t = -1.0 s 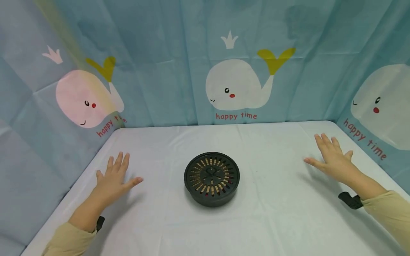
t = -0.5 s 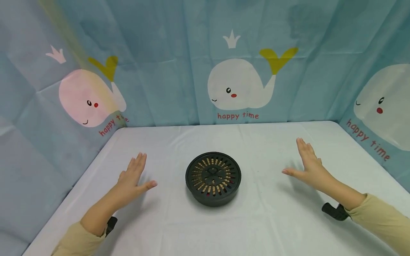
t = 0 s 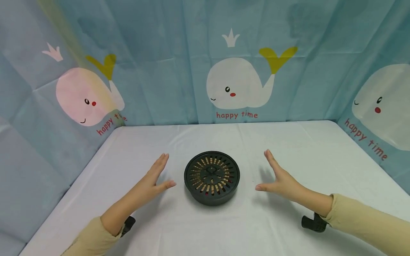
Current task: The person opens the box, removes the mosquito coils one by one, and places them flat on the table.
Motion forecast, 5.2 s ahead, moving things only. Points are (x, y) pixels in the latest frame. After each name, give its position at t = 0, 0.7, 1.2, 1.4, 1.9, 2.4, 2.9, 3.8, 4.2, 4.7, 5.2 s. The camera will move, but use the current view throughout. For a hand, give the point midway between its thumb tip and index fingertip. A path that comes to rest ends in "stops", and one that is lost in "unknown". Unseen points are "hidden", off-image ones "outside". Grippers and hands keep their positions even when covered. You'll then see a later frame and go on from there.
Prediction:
black slotted round lid: (212, 174) (212, 174) (212, 172) (210, 170) (208, 166) stops
black round coil box: (212, 180) (212, 180) (212, 178) (211, 176) (209, 172) stops
left hand: (167, 169) (191, 167) (199, 163) (198, 160) (197, 157) (198, 155) (201, 158) stops
right hand: (258, 168) (230, 180) (228, 177) (226, 175) (222, 170) stops

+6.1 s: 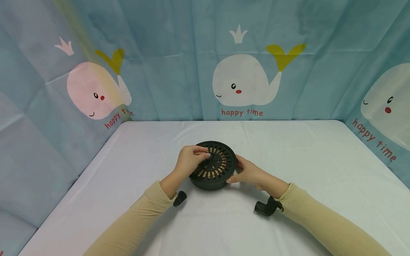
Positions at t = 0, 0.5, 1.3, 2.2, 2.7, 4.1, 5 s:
black slotted round lid: (212, 161) (210, 159) (175, 153) (156, 161) (158, 167) stops
left hand: (205, 153) (202, 147) (165, 142) (146, 151) (150, 159) (172, 157) (189, 164)

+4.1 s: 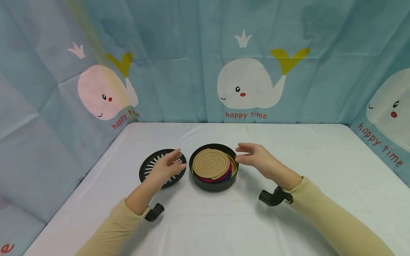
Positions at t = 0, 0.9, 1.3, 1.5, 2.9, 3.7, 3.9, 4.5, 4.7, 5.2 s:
tan mosquito coil: (211, 164) (211, 164) (210, 163) (209, 165) (209, 164) (225, 155) (231, 149) (244, 139) (246, 139) (250, 140)
left hand: (177, 157) (193, 165) stops
right hand: (233, 152) (223, 151) (220, 153) (218, 154) (215, 156) (233, 149) (240, 144) (254, 135) (255, 135) (259, 137)

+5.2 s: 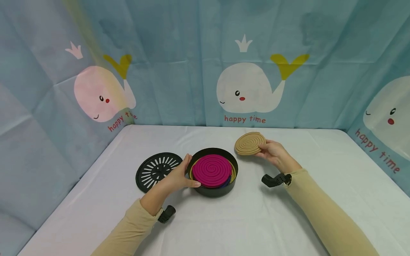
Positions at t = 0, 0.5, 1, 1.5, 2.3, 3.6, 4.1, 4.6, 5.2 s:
right hand: (258, 142) (257, 142) (264, 144) (271, 146) (267, 148) (230, 155) (223, 157) stops

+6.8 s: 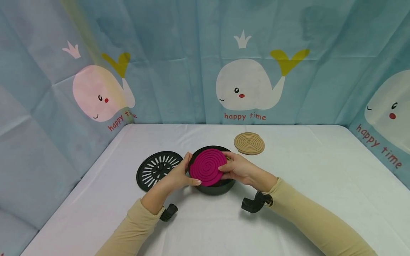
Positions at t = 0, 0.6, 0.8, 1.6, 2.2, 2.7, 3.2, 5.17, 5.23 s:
magenta mosquito coil: (209, 167) (214, 165) (219, 162) (235, 155) (255, 150) (275, 144) (290, 140) (288, 143) (288, 143)
right hand: (215, 161) (222, 159) (227, 156) (245, 151) (264, 148) (285, 143) (299, 140) (301, 131) (302, 130)

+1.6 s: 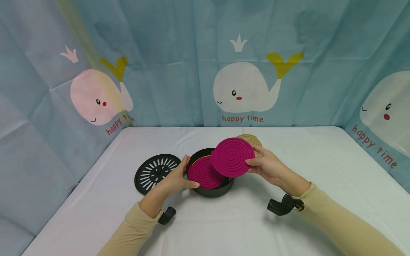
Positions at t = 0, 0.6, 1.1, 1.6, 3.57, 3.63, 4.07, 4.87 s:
magenta mosquito coil: (233, 157) (251, 151) (271, 146) (285, 141) stops
right hand: (242, 153) (261, 149) (282, 144) (296, 141) (298, 132) (299, 131) (307, 131) (313, 127)

